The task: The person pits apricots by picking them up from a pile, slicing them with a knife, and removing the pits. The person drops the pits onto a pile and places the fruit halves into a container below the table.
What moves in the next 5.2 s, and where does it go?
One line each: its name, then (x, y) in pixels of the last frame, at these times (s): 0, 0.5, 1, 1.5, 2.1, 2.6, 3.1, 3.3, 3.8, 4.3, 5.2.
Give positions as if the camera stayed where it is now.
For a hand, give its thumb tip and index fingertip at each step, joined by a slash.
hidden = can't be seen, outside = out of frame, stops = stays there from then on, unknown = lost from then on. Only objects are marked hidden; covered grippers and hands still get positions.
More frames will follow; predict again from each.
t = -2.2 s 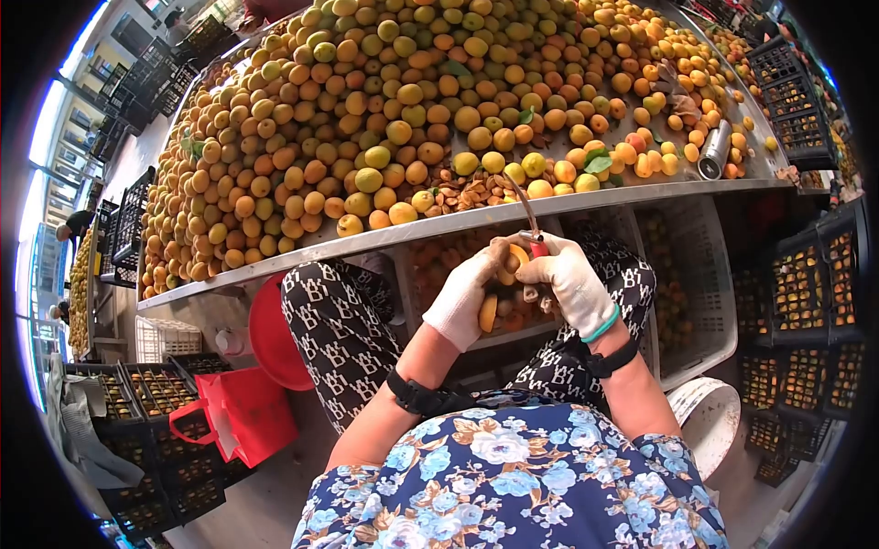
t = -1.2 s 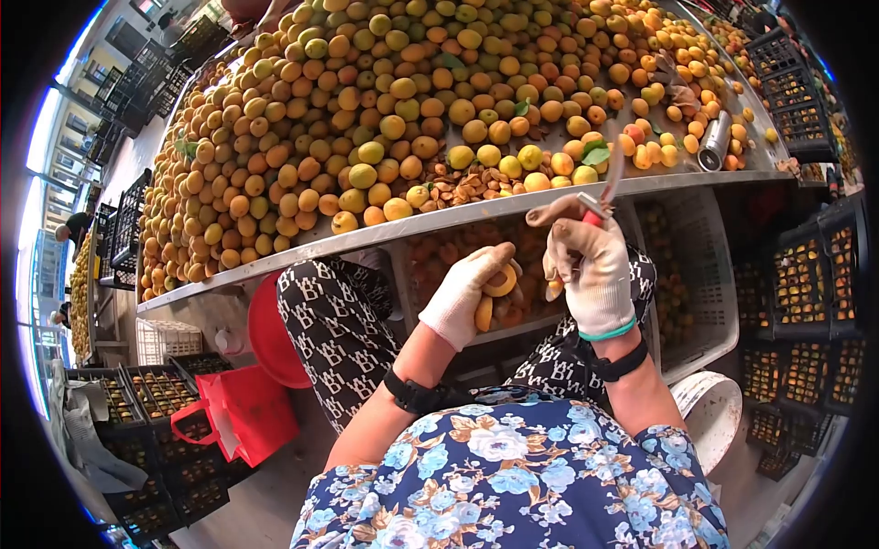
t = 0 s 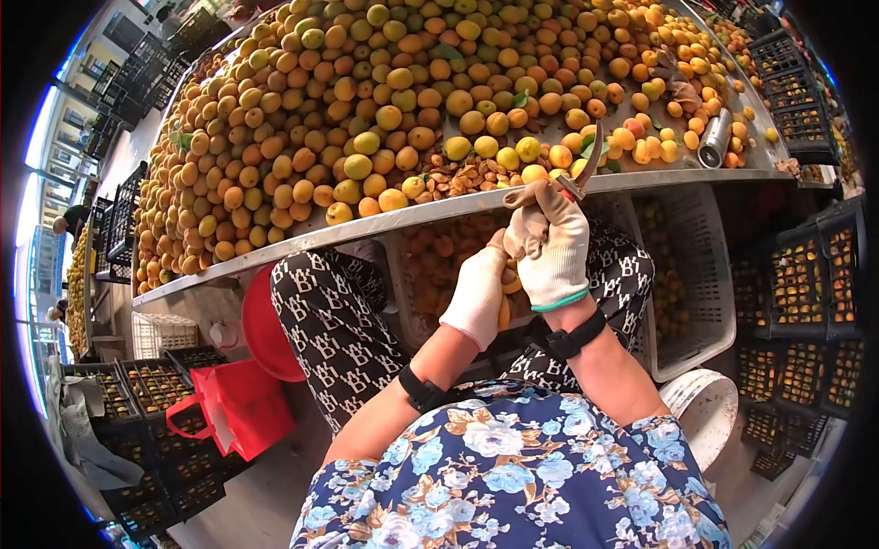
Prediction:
curved knife with red handle: (577, 183) (563, 180) (498, 173) (419, 107) (425, 95) (462, 184) (471, 258) (475, 255) (471, 254) (477, 255) (476, 248)
orange apricot, halved: (510, 279) (488, 263) (461, 260) hidden hidden hidden hidden hidden hidden hidden hidden
yellow-orange apricot: (422, 139) (422, 139) (422, 139) (422, 139) (424, 129) (417, 222) (425, 229) (438, 234) (438, 226) (452, 226) (474, 233)
left hand: (495, 237)/(513, 256) (476, 218)/(501, 251) (451, 224)/(473, 250) (434, 235)/(449, 232) (442, 231)/(458, 239) (398, 227)/(417, 190) (398, 238)/(431, 196) (410, 235)/(445, 197) (414, 217)/(447, 206) (422, 204)/(467, 216) (458, 206)/(480, 218)
right hand: (556, 182)/(526, 207) (520, 196)/(515, 203) (486, 198)/(490, 188) (429, 125)/(436, 124) (424, 126)/(426, 124) (440, 221)/(448, 207) (478, 282)/(473, 287) (476, 279)/(473, 284) (466, 278)/(467, 276) (470, 278)/(471, 274) (474, 261)/(471, 256)

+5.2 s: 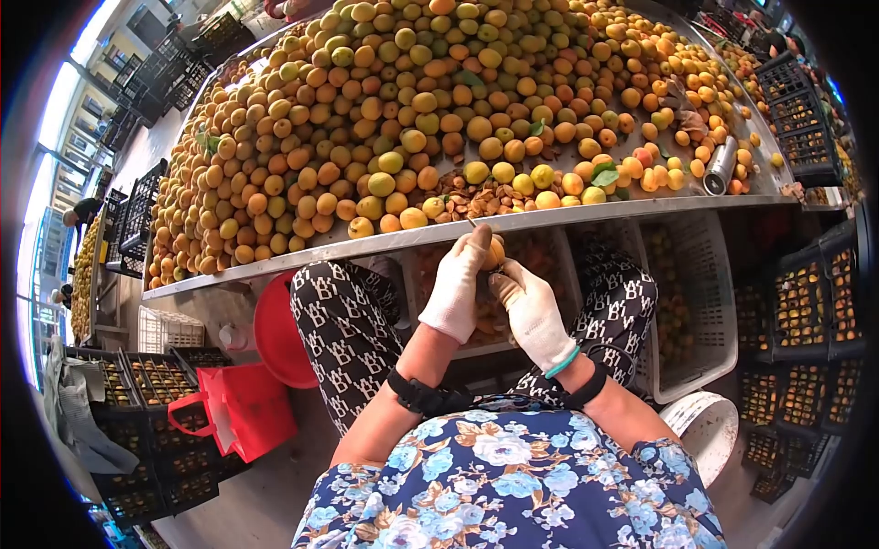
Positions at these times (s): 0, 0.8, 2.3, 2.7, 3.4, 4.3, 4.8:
curved knife with red handle: (492, 266) (494, 262) (539, 235) (558, 226) (592, 209) (582, 221) (575, 194)
yellow-orange apricot: (490, 253) (488, 252) (494, 260) (505, 256) (505, 278) (523, 291) (523, 293)
left hand: (478, 227)/(497, 239) (496, 238)/(504, 241) (482, 231)/(503, 249) (477, 237)/(506, 239) (505, 260)/(521, 265) (544, 307)/(546, 288) (546, 311)/(540, 292)
right hand: (490, 278)/(486, 274) (496, 286)/(492, 279) (514, 272)/(517, 256) (527, 261)/(515, 235) (552, 238)/(542, 210) (518, 254)/(510, 243) (548, 198)/(522, 217)

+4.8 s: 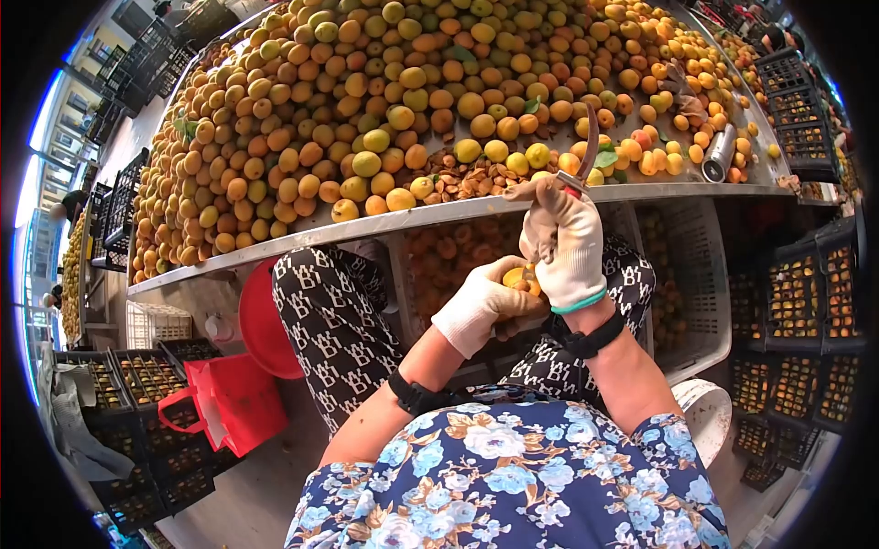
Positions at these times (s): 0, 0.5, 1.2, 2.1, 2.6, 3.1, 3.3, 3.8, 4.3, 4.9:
curved knife with red handle: (580, 176) (569, 185) (559, 180) (507, 138) (462, 87) (481, 128) (473, 186) (504, 256) (497, 261) (494, 260)
yellow-orange apricot: (521, 281) (519, 285) (509, 269) (457, 252) hidden hidden hidden hidden hidden hidden
yellow apricot: (470, 106) (470, 106) (470, 106) (470, 106) (466, 105) (451, 158) (446, 220) (447, 224) (462, 232) (462, 239)
left hand: (545, 301)/(538, 280) (541, 304)/(540, 279) (532, 290)/(524, 269) (478, 256)/(474, 253) (446, 226)/(456, 224) (455, 226)/(433, 192) (468, 245)/(451, 195) (450, 242)/(449, 195) (470, 250)/(469, 210) (470, 245)/(477, 217)
right hand: (551, 179)/(521, 199) (533, 193)/(514, 216) (536, 177)/(528, 198) (507, 174)/(518, 168) (471, 100)/(478, 97) (462, 144)/(462, 156) (455, 217)/(451, 222) (489, 280)/(488, 286) (477, 286)/(491, 274) (477, 278)/(484, 271)

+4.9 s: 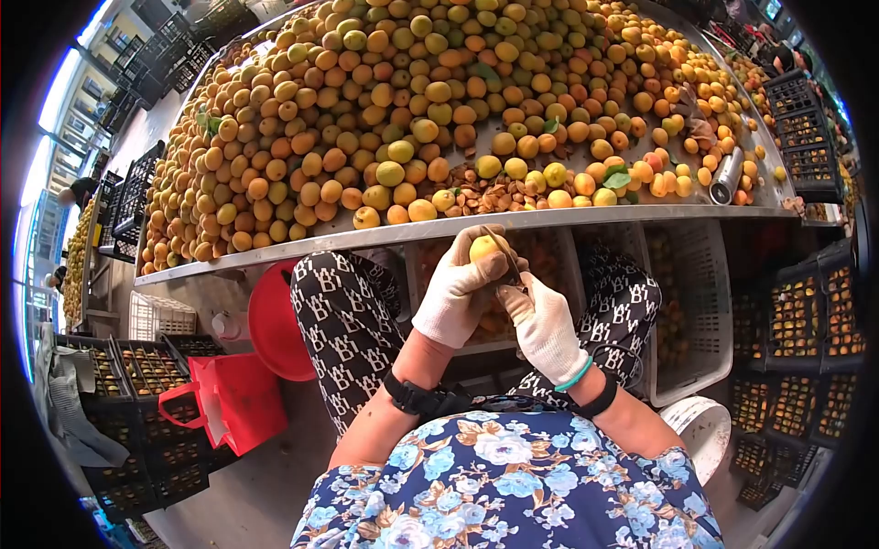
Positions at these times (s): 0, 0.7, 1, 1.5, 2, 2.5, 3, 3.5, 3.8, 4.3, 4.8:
yellow apricot: (488, 251) (501, 250) (493, 242) (503, 248) (500, 249) (494, 247) (501, 250) (504, 258) (506, 255) stops
left hand: (496, 257)/(500, 231) (487, 235)/(518, 243) (487, 231)/(501, 223) (489, 230)/(523, 249) (480, 225)/(514, 243) (479, 229)/(502, 240) (491, 233)/(507, 238) (485, 231)/(512, 243) (492, 231)/(519, 247) (503, 239)/(509, 238) (491, 233)/(522, 249)
right hand: (499, 289)/(504, 282) (502, 284)/(505, 279) (505, 280)/(504, 277) (517, 275)/(514, 268) (519, 284)/(514, 283) (514, 293)/(511, 295) (515, 280)/(510, 282) (515, 284)/(520, 273) (514, 281)/(510, 271) (519, 279)/(513, 291) (518, 281)/(518, 273)

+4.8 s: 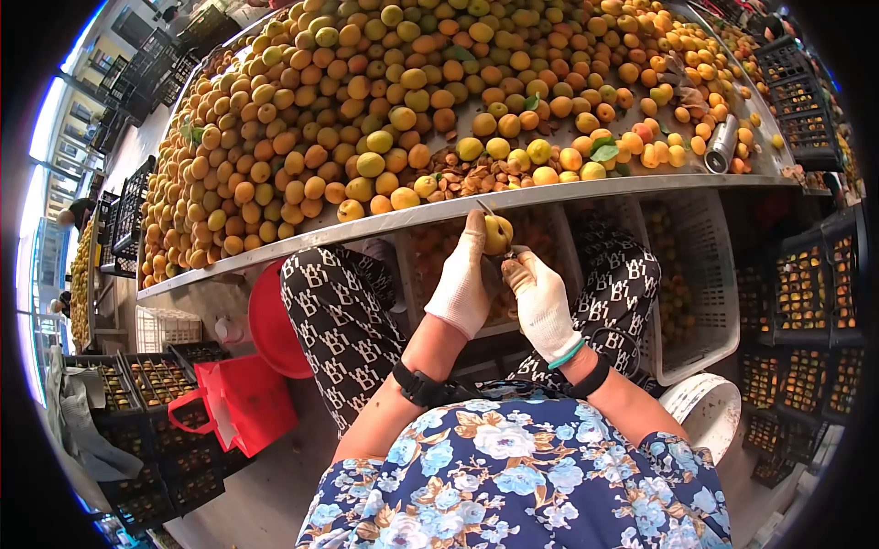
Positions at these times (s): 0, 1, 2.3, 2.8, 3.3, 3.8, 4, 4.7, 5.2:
curved knife with red handle: (505, 247) (514, 255) (511, 250) (510, 261) (513, 264) (515, 258) (517, 256) hidden hidden
left hand: (471, 215)/(505, 230) (491, 235)/(499, 207) (482, 233)/(500, 221) (489, 226)/(515, 222) (481, 214)/(515, 219) (488, 221)/(496, 208) (516, 219)/(509, 210) (542, 237)/(519, 212) (533, 242)/(521, 207)
right hand: (502, 262)/(503, 255) (514, 276)/(514, 273) (508, 279)/(514, 270) (506, 275)/(508, 263) (510, 273)/(512, 273) (509, 273)/(513, 273) (515, 270)/(513, 253) (523, 274)/(514, 268) (520, 284)/(519, 281)

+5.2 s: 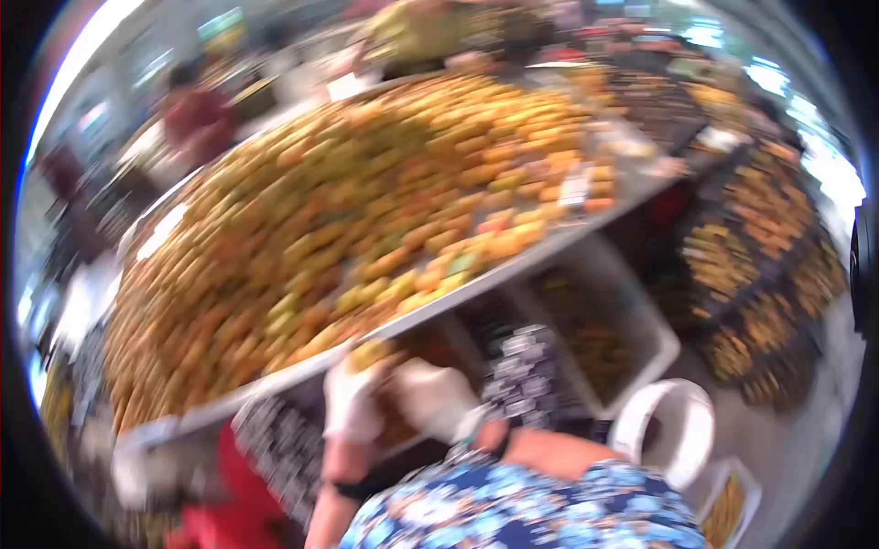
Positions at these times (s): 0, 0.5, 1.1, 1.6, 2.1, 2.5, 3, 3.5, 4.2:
curved knife with red handle: hidden hidden (382, 361) (377, 366) (374, 357) (378, 373) (377, 369) (363, 373) (357, 350)
yellow apricot: (367, 357) (363, 352) (360, 347) (359, 352) (366, 351) (358, 357) (365, 354) (337, 356) hidden
left hand: (387, 360)/(378, 338) (370, 335)/(382, 341) (358, 336)/(371, 341) (343, 332)/(370, 338) (351, 333)/(369, 337) (350, 344)/(369, 345) (358, 337)/(367, 344) (318, 341)/(340, 350) (358, 342)/(386, 340)
right hand: (396, 390)/(399, 388) (394, 376)/(396, 375) (389, 377)/(391, 374) (374, 377)/(381, 373) (379, 376)/(386, 380) (381, 381)/(385, 378) (382, 376)/(384, 369) (374, 396)/(385, 400) (364, 360)/(366, 344)

